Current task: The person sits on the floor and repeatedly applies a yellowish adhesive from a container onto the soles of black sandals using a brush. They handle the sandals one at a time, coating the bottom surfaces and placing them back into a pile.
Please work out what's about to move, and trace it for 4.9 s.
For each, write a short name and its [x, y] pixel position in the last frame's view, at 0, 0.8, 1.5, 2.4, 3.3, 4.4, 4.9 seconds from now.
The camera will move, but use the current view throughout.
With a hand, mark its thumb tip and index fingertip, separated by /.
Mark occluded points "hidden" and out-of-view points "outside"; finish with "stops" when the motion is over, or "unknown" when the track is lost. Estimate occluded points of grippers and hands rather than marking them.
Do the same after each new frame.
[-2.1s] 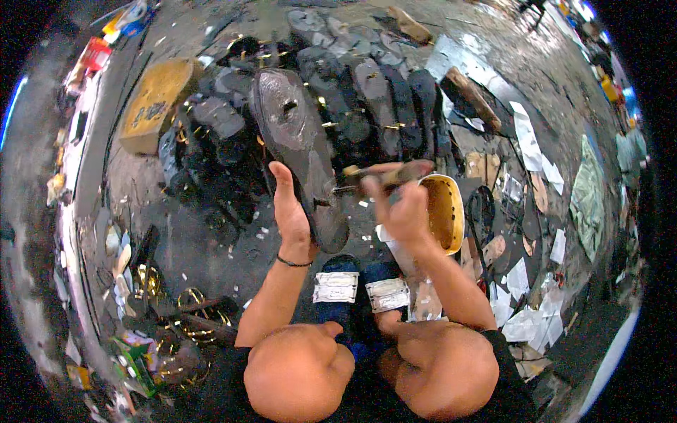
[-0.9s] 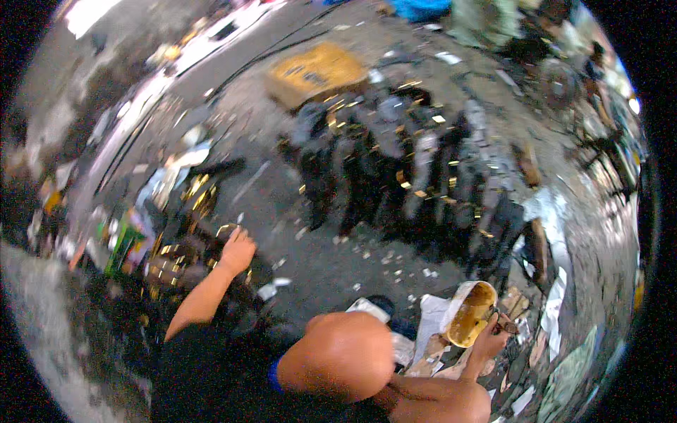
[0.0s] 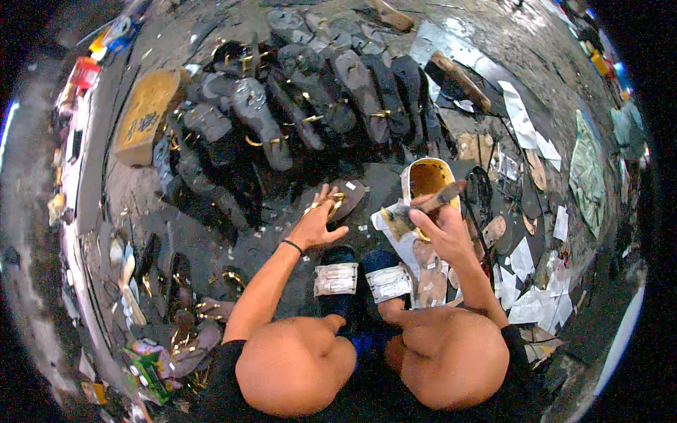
wooden-handled glue brush: [423, 207] [370, 192] [403, 157] [339, 193] [338, 202] [448, 186] [444, 204]
black sandal with gold straps: [338, 204] [344, 209] [321, 249] [301, 148] [306, 145] [192, 133] hidden
left hand: [346, 229]/[341, 194] [317, 186]/[336, 179] [305, 231]/[343, 233] [280, 161]/[321, 157] [281, 158]/[319, 160] [179, 118]/[181, 124] [179, 278]/[175, 275]
right hand: [413, 214]/[413, 207] [355, 205]/[360, 190] [404, 149]/[393, 149] [327, 192]/[327, 180] [320, 229]/[321, 212] [436, 185]/[437, 178] [443, 197]/[443, 200]

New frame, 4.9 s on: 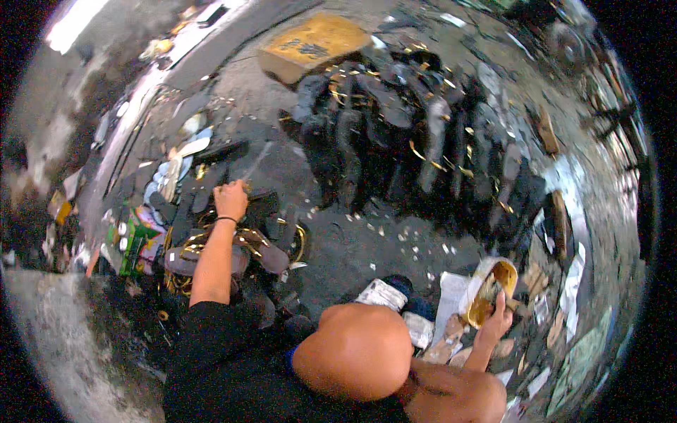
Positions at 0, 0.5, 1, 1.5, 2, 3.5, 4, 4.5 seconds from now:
wooden-handled glue brush: [497, 299] [508, 294] [479, 333] [504, 307] [484, 253] [489, 241] stops
black sandal with gold straps: hidden hidden [377, 250] [398, 239] [412, 252] [447, 202] [445, 190] [449, 204]
black sandal with gold straps: hidden [232, 156] [310, 196] stops
left hand: [242, 192]/[241, 187] [231, 150]/[218, 140] [357, 274]/[358, 258] [418, 259]/[411, 227] [430, 219]/[445, 224] [441, 178]/[468, 200] [441, 165]/[465, 185] [449, 189]/[453, 193]
right hand: [501, 293]/[498, 296] [503, 293]/[510, 296] [473, 338]/[483, 335] [499, 304]/[498, 299] [472, 253]/[481, 245] [476, 243]/[480, 239] [485, 240]/[489, 239] [482, 244]/[484, 240]

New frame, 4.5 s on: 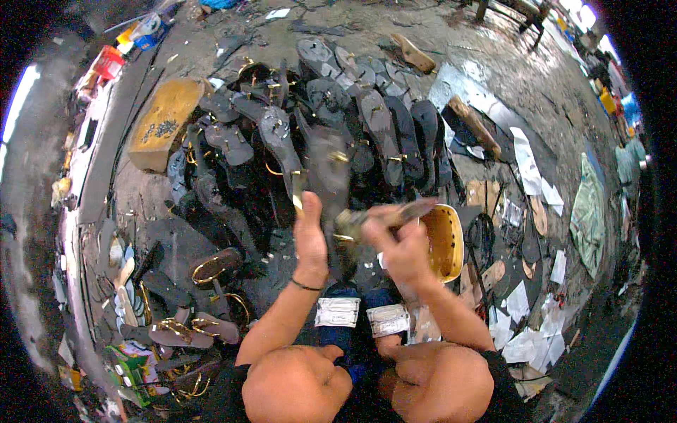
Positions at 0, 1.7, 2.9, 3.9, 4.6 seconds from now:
wooden-handled glue brush: [383, 218] [469, 279] [376, 237] [361, 234] [397, 206]
black sandal with gold straps: [331, 199] [341, 129] stops
black sandal with gold straps: [217, 265] [302, 284] [336, 250] [323, 208] [302, 194]
left hand: [303, 197]/[319, 192] [296, 326]/[281, 307] [307, 224]/[330, 217] [289, 199]/[325, 199] [259, 189]/[308, 184]
right hand: [369, 225]/[371, 218] [458, 282]/[466, 281] [357, 247]/[362, 235] [350, 235]/[351, 226] [373, 207]/[374, 204]

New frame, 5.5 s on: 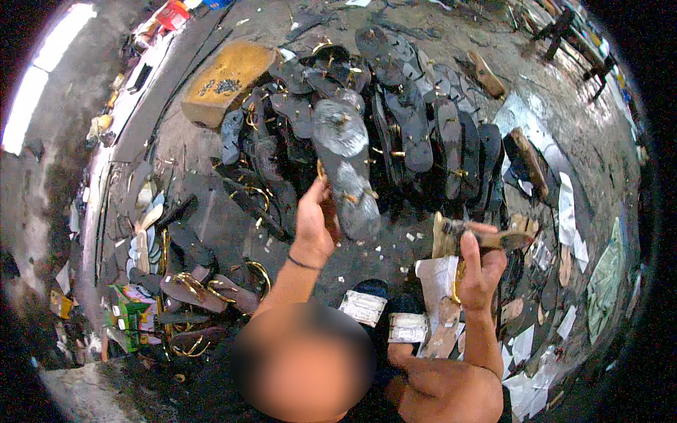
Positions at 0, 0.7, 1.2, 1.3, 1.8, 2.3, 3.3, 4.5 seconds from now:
wooden-handled glue brush: [481, 238] [488, 260] [486, 318] [491, 317] [497, 292] [483, 274] [424, 236] [429, 223]
black sandal with gold straps: [345, 167] [270, 171] [270, 171] [270, 171] [270, 171] hidden hidden hidden
black sandal with gold straps: [252, 279] [247, 287] [362, 282] [367, 280] [369, 278] [357, 267] [399, 259] [390, 193]
left hand: [327, 171]/[353, 166] [259, 284]/[230, 262] [350, 266]/[344, 253] [357, 296]/[353, 284] [364, 298]/[360, 279] [371, 296]/[358, 260] [363, 220]/[381, 216] [340, 179]/[380, 194]
right hand: [460, 234]/[461, 227] [483, 256]/[493, 256] [473, 335]/[482, 335] [472, 328]/[479, 328] [487, 292]/[485, 288] [475, 274]/[473, 267] [408, 243]/[419, 230] [420, 224]/[423, 222]

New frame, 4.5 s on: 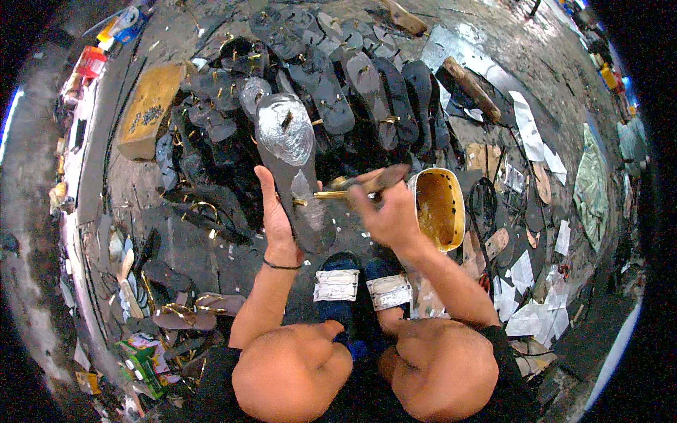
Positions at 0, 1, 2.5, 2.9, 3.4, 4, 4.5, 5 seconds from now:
wooden-handled glue brush: [365, 184] [376, 178] [354, 188] [475, 212] [450, 246] [450, 246] hidden hidden
black sandal with gold straps: [295, 171] [270, 165] [276, 171] [278, 183] [312, 187] [454, 164] [555, 224] [560, 253]
red-handled scissors: hidden hidden hidden [499, 286] [489, 294] [476, 314] [512, 275] [524, 282]
left hand: [256, 172]/[304, 171] [239, 171]/[281, 161] [253, 176]/[276, 166] [227, 180]/[267, 173] [261, 174]/[290, 171] [414, 119]/[425, 131] [538, 178]/[532, 177] [543, 205]/[536, 202]
right hand: [353, 189]/[358, 185] [361, 184]/[367, 181] [336, 202]/[339, 193] [474, 206]/[468, 202] [472, 279]/[480, 278] [472, 319]/[462, 318] [483, 268]/[468, 269] [494, 270]/[479, 270]

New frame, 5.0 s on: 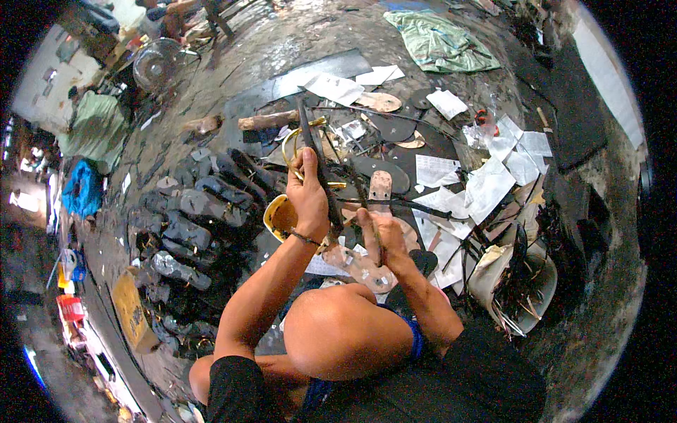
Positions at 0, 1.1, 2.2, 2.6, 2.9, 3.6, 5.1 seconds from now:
wooden-handled glue brush: hidden [241, 245] [298, 229] [308, 205] [340, 220] [212, 256] [205, 261]
black sandal with gold straps: [317, 167] [180, 271] [158, 268] [150, 266] stops
black sandal with gold straps: [240, 389] [240, 389] [237, 408] [194, 327] [235, 327] [209, 300] [169, 286]
left hand: [305, 150]/[313, 150] [185, 273]/[197, 257] [275, 383]/[262, 375] [252, 356]/[241, 339] [290, 330]/[269, 318] [218, 289]/[225, 274] [187, 288]/[206, 265]
right hand: [355, 216]/[363, 223] [243, 247]/[245, 238] [291, 232]/[297, 230] [309, 203]/[316, 192] [344, 233]/[348, 217] [211, 268]/[208, 260] [198, 275]/[202, 269]

